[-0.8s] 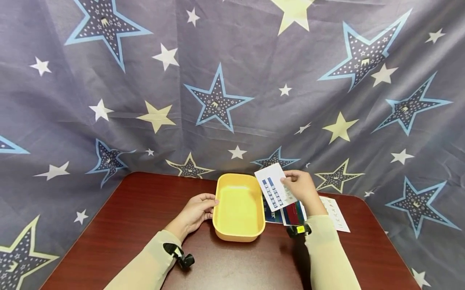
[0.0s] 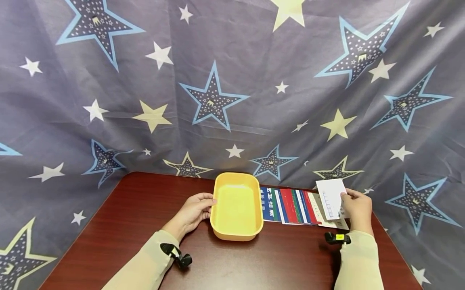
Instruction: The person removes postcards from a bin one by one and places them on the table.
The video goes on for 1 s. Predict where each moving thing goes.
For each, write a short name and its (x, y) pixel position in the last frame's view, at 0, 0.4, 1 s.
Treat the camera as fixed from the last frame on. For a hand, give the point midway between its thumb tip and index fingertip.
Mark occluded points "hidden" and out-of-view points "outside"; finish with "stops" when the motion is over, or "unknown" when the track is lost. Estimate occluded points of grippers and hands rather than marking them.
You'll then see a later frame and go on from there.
white postcard with blue print: (332, 199) (330, 208) (328, 210)
right hand: (336, 190) (334, 199) (332, 207)

